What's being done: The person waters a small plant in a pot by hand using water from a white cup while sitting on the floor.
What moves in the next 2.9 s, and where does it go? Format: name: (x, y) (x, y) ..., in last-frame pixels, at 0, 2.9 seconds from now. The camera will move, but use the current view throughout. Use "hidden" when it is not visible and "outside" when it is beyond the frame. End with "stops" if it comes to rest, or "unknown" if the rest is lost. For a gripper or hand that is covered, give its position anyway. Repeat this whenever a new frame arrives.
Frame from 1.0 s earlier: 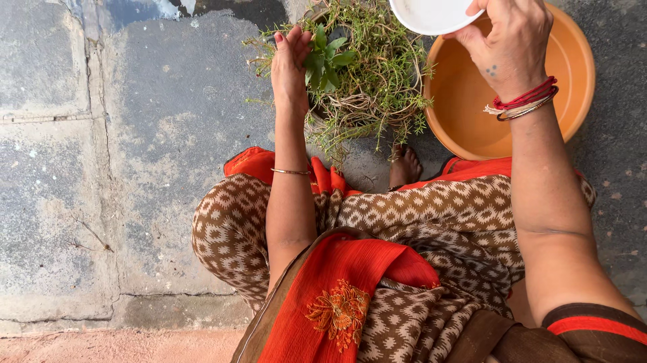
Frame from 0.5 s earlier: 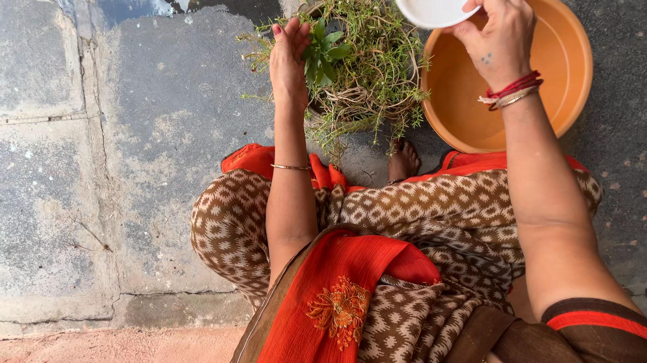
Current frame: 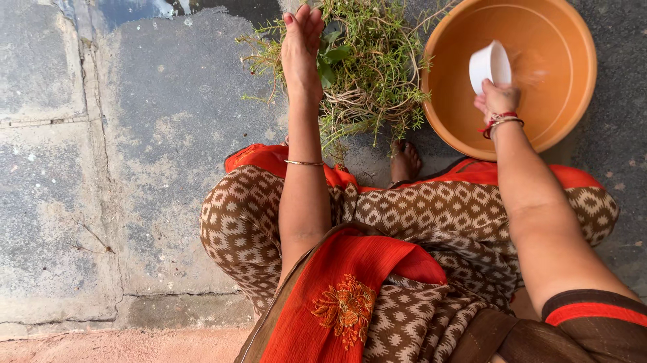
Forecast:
white plastic cup: (490, 68) (491, 101)

